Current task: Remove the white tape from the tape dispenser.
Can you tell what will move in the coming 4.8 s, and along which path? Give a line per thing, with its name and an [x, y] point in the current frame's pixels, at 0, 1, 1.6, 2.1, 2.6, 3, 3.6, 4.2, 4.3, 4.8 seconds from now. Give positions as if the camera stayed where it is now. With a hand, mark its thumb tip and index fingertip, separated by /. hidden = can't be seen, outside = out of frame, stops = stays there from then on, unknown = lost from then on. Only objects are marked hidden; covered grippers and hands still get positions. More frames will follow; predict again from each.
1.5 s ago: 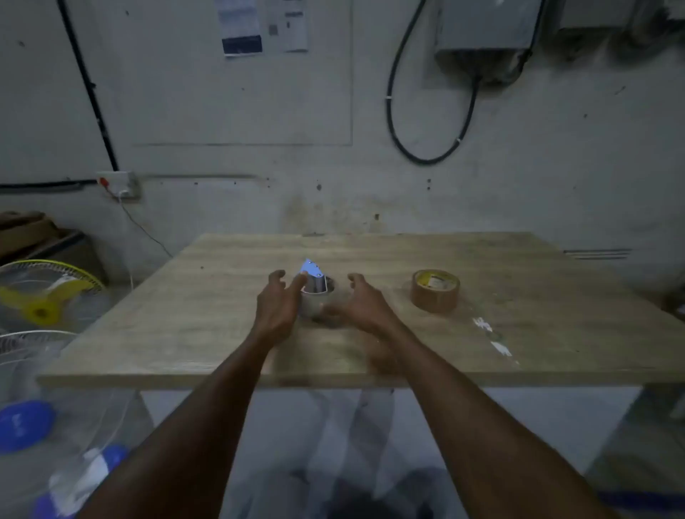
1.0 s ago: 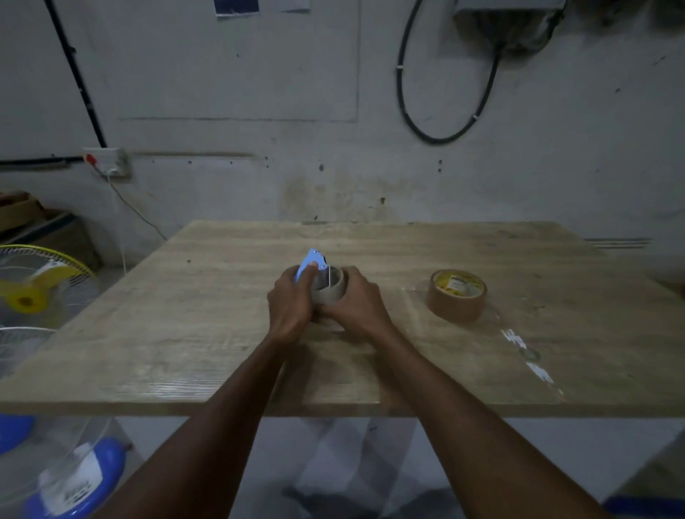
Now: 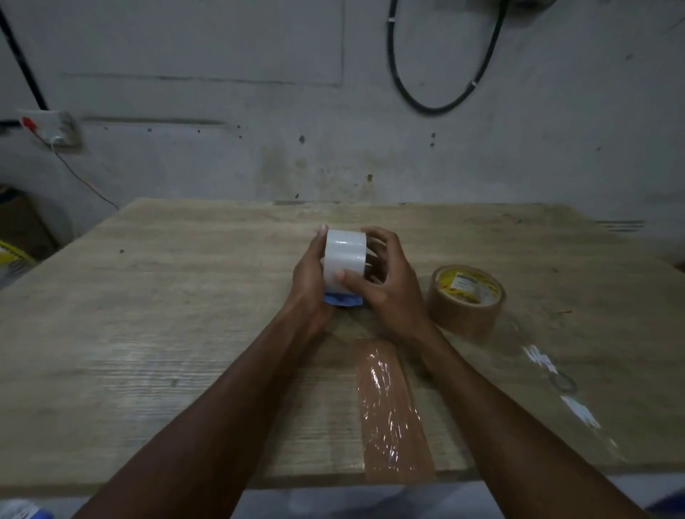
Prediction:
blue tape dispenser: [344, 291] [341, 292] [341, 291] [352, 290] [355, 290] [352, 293] [347, 290] [348, 288] [347, 287] [331, 268]
white tape roll: [345, 261] [341, 263] [339, 259] [356, 252] [362, 252] [352, 256] [350, 251] [351, 251] [354, 250] [366, 244]
right hand: [336, 272]/[361, 230] [350, 267]/[364, 247] [341, 268]/[340, 262] [360, 245]/[361, 260] [367, 231]/[364, 255] [355, 234]/[351, 252] [337, 272]/[367, 209] [346, 273]/[362, 213] [349, 270]/[365, 213] [362, 258]/[384, 205]

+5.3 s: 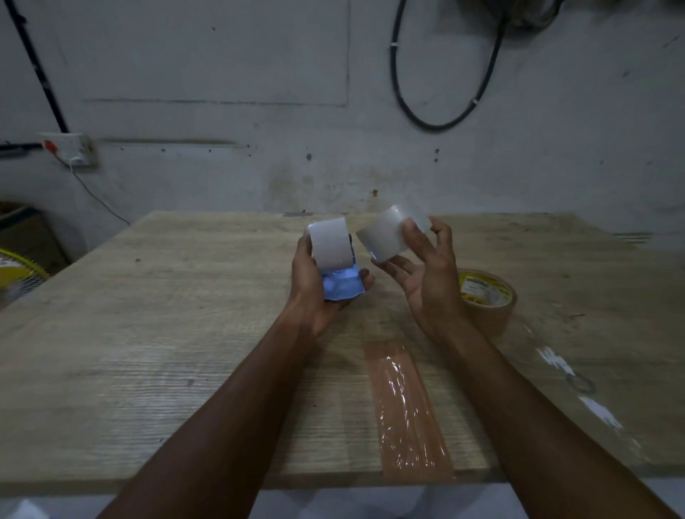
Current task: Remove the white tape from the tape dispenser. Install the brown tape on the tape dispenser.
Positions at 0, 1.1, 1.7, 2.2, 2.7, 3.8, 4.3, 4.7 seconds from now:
blue tape dispenser: [337, 265] [355, 272] [363, 271] [387, 275] [371, 273] [374, 276] [369, 273] [366, 271]
white tape roll: [393, 230] [435, 214] [580, 188] [597, 233] [596, 248] [567, 271] stops
brown tape roll: [486, 301] [486, 301] [486, 301] [486, 301] [486, 301] [486, 301] [486, 301] [468, 299]
left hand: [311, 235]/[344, 244] [338, 235]/[369, 246] [345, 234]/[380, 238] [381, 240]/[412, 256] [359, 240]/[376, 234] [359, 247]/[392, 242] [354, 233]/[385, 246] [345, 235]/[375, 247]
right hand: [403, 224]/[413, 216] [459, 217]/[410, 216] [601, 189]/[556, 196] [595, 226]/[597, 235] [553, 247]/[609, 232] [560, 248]/[589, 213] [440, 288]/[472, 237] [439, 294]/[472, 289]

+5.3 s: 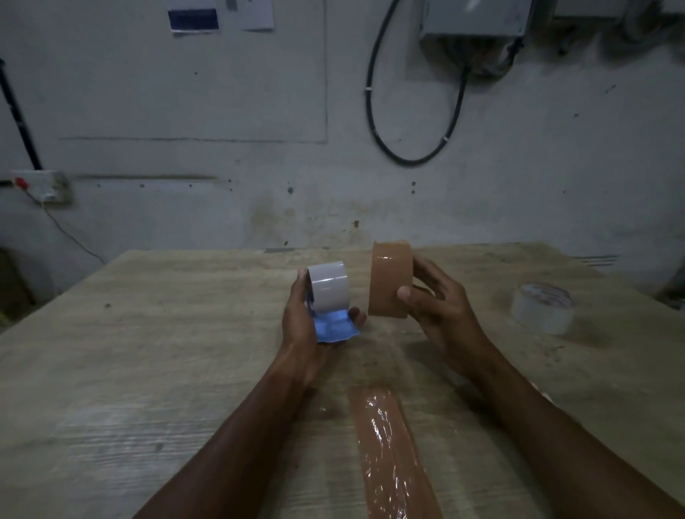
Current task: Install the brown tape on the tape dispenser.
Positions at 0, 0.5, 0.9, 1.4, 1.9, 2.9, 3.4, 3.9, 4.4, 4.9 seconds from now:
blue tape dispenser: [331, 306] [342, 319] [343, 324] [345, 341] [346, 341] [344, 347] [343, 350] [343, 350] [345, 355] [351, 327]
brown tape roll: [391, 279] [384, 292] [375, 296] [358, 302] [359, 299] [351, 310] [345, 311] [358, 317] [365, 322] [378, 324]
left hand: [307, 273]/[337, 280] [327, 282]/[355, 292] [328, 282]/[351, 285] [329, 273]/[357, 285] [331, 276]/[355, 283] [323, 276]/[355, 290] [314, 274]/[348, 289] [329, 271]/[362, 288] [338, 274]/[366, 290] [388, 300]/[376, 290]
right hand: [396, 293]/[398, 257] [391, 297]/[383, 265] [387, 300]/[373, 274] [368, 312]/[362, 274] [371, 296]/[355, 291] [358, 302]/[346, 306] [351, 310]/[340, 310] [377, 289]/[378, 274] [381, 288]/[376, 281] [388, 282]/[387, 281]

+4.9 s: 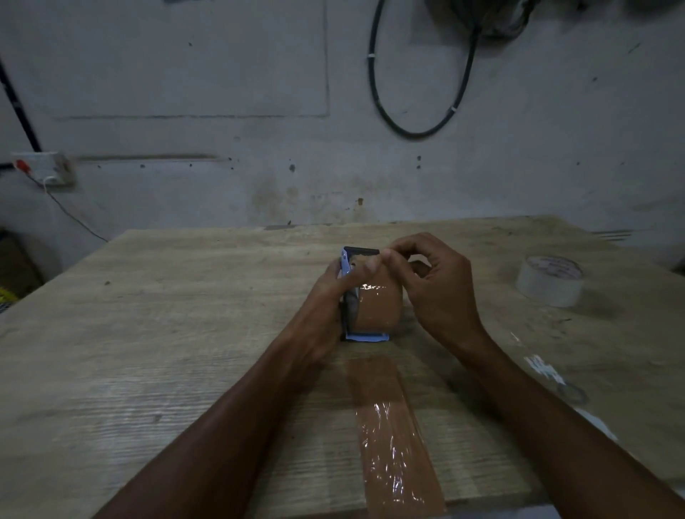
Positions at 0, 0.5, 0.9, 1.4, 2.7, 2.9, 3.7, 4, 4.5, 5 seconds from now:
blue tape dispenser: [349, 300] [352, 300] [357, 292] [355, 300] [346, 302] [346, 300] [344, 277] [344, 262] stops
brown tape roll: [377, 296] [380, 299] [385, 301] [384, 306] [377, 312] [377, 311] [367, 315] [363, 314] [364, 314] [369, 315]
left hand: [386, 271]/[375, 263] [387, 290]/[376, 263] [396, 302]/[380, 259] [387, 271]/[376, 262] [372, 264]/[375, 268] [373, 266]/[376, 267] [367, 267]/[375, 266] [373, 268]/[375, 270] [372, 269]/[382, 270] [378, 269]/[380, 262]
right hand: [387, 253]/[386, 252] [390, 248]/[391, 253] [398, 242]/[394, 251] [390, 243]/[388, 250] [373, 222]/[372, 255] [363, 236]/[369, 256] [389, 245]/[383, 258] [387, 248]/[382, 266] [382, 234]/[376, 262] [385, 245]/[383, 261]

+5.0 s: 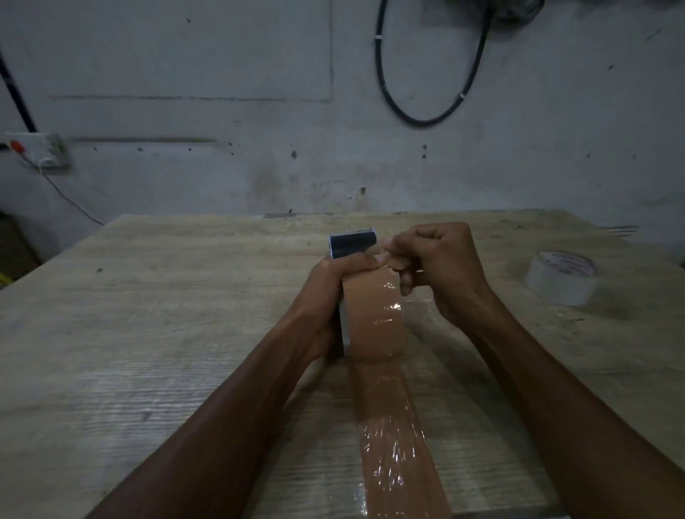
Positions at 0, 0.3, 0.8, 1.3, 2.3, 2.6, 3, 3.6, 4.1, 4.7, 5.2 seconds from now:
blue tape dispenser: [347, 255] [346, 254] [347, 254] [345, 290] [344, 300] [344, 299] [343, 302] [343, 299] [343, 299] [346, 302] [347, 303]
left hand: [384, 263]/[386, 255] [376, 264]/[376, 257] [375, 261]/[377, 252] [383, 261]/[376, 252] [377, 265]/[375, 255] [376, 265]/[372, 253] [374, 267]/[376, 260] [374, 265]/[377, 256] [378, 262]/[374, 256] [379, 266]/[376, 252] [384, 267]/[378, 251]
right hand: [391, 237]/[389, 254] [393, 245]/[386, 260] [383, 240]/[380, 251] [384, 232]/[379, 234] [362, 216]/[361, 219] [361, 216]/[362, 217] [363, 218]/[362, 221] [356, 228]/[354, 225] [354, 231]/[357, 232] [347, 222]/[349, 226] [352, 212]/[346, 214]

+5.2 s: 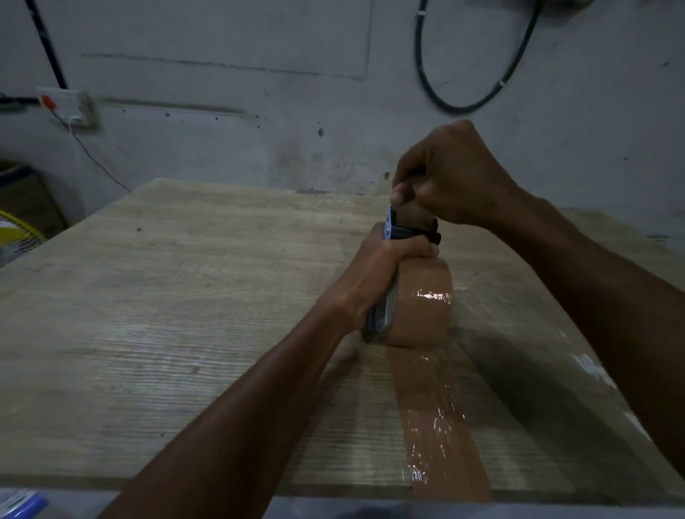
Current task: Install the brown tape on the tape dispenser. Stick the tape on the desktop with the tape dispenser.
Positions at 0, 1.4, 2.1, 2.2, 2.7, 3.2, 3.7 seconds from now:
blue tape dispenser: [389, 282] [380, 274] [412, 240] [418, 245] [435, 265] [469, 295] [522, 432]
brown tape roll: [420, 302] [413, 300] [459, 251] [456, 247] [453, 283] [449, 330] outside
left hand: [432, 250]/[424, 234] [415, 238]/[414, 245] [417, 221]/[402, 218] [396, 205]/[405, 211] [410, 176]/[419, 202] [438, 202]/[434, 213] [453, 315]/[446, 317]
right hand: [403, 192]/[396, 194] [456, 92]/[452, 119] [399, 262]/[404, 263] [408, 253]/[415, 265] [436, 269]/[422, 268] [472, 274]/[446, 293] [508, 394]/[481, 406]

